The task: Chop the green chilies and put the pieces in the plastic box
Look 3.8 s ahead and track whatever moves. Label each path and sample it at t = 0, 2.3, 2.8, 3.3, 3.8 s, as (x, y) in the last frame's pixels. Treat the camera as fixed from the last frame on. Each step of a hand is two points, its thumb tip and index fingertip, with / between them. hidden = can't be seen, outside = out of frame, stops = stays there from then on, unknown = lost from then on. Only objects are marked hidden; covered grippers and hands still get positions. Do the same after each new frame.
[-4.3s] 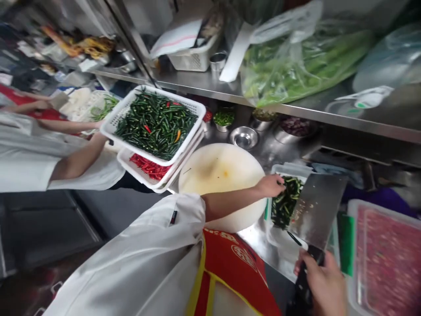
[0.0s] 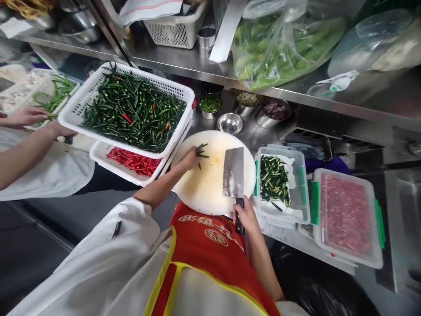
steel cleaver with black handle: (234, 179) hidden hidden (249, 187) (239, 177)
single green chili: hidden (213, 183) (217, 179) (225, 176) (226, 172)
left hand: (201, 160)/(199, 153) (210, 188)/(213, 184) (215, 179)/(218, 175) (223, 170)/(224, 173) (226, 169)/(226, 171)

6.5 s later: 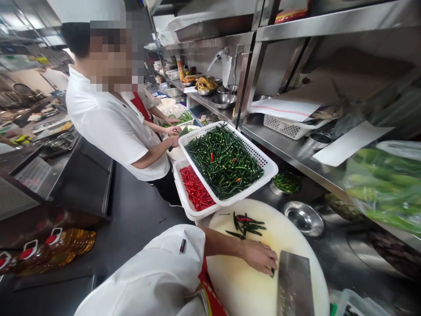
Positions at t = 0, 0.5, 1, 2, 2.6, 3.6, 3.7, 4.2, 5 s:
steel cleaver with black handle: hidden (294, 303) (297, 314) (295, 304) (291, 302) (285, 308) (286, 306) (285, 305) (276, 304)
single green chili: (272, 270) (270, 265) (272, 267) (274, 271) (273, 272) (282, 252) (282, 252) hidden hidden
single green chili: hidden hidden hidden hidden hidden (263, 254) (265, 264) (268, 264) hidden
left hand: (271, 276)/(271, 275) (273, 270)/(272, 269) (271, 270)/(272, 266) (274, 266)/(273, 269) (274, 271)/(271, 272) (262, 251)/(261, 254) (265, 258)/(263, 261) (266, 263)/(264, 267) (256, 225)/(255, 227)

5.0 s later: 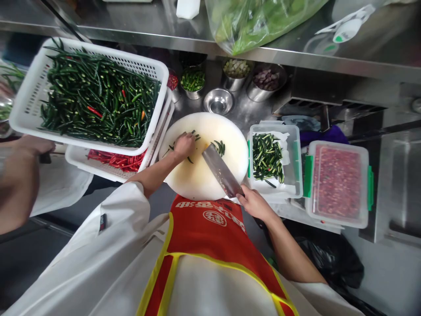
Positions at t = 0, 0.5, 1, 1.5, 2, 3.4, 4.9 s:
steel cleaver with black handle: (224, 174) (228, 166) (226, 164) (224, 169) (230, 165) (222, 158) (230, 173)
single green chili: (193, 133) (203, 145) (213, 157) hidden hidden hidden hidden
single green chili: hidden hidden hidden (195, 132) (207, 149) (214, 158) hidden
single green chili: hidden hidden hidden hidden hidden (202, 145) (215, 164)
right hand: (238, 191)/(236, 191) (239, 188)/(237, 186) (236, 184)/(235, 183) (237, 191)/(235, 189) (239, 187)/(238, 186) (233, 180)/(232, 180) (241, 193)/(240, 192)

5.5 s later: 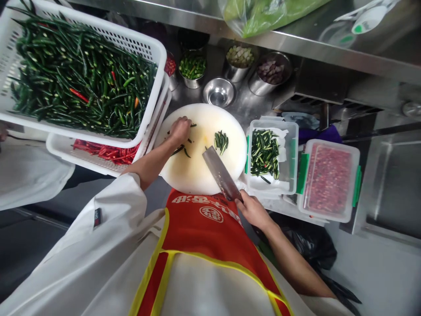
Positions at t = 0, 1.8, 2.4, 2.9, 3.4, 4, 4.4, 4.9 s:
steel cleaver with black handle: (222, 176) (224, 164) (218, 159) (218, 170) (220, 166) (218, 165) (223, 155) (224, 164)
single green chili: (191, 126) (207, 157) (207, 156) hidden hidden hidden hidden hidden
single green chili: hidden (176, 151) (176, 151) (186, 156) (207, 160) (206, 159) hidden hidden
single green chili: hidden hidden hidden hidden (178, 151) (178, 151) (178, 151) (195, 157)
left hand: (189, 125)/(191, 126) (205, 155)/(207, 156) (207, 157)/(207, 159) (186, 154)/(190, 155) (206, 163)/(207, 164) (205, 161)/(206, 163) (198, 156)/(201, 156) (190, 157)/(195, 157)
right hand: (236, 197)/(235, 195) (234, 187)/(232, 186) (229, 183)/(228, 181) (232, 192)/(230, 191) (232, 189)/(232, 188) (230, 185)/(229, 182) (225, 172)/(227, 175) (231, 180)/(234, 182)

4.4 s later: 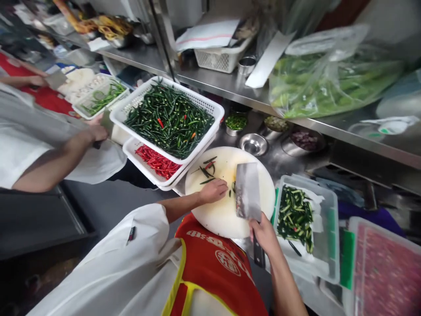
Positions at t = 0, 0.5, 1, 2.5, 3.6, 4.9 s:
steel cleaver with black handle: (249, 197) (249, 207) (246, 209) (241, 209) (243, 205) (230, 199)
single green chili: (207, 181) (221, 191) (228, 195) (226, 197) hidden hidden
single green chili: hidden (200, 174) (200, 174) (200, 174) (200, 174) (221, 197)
left hand: (224, 191)/(226, 192) (216, 189)/(220, 191) (227, 193)/(228, 195) (225, 196)/(224, 198) (222, 198)/(223, 200) (221, 199)/(222, 200)
right hand: (249, 216)/(251, 221) (254, 226)/(256, 231) (257, 234)/(256, 234) (252, 236)/(252, 236) (256, 232)/(256, 233) (241, 227)/(242, 229)

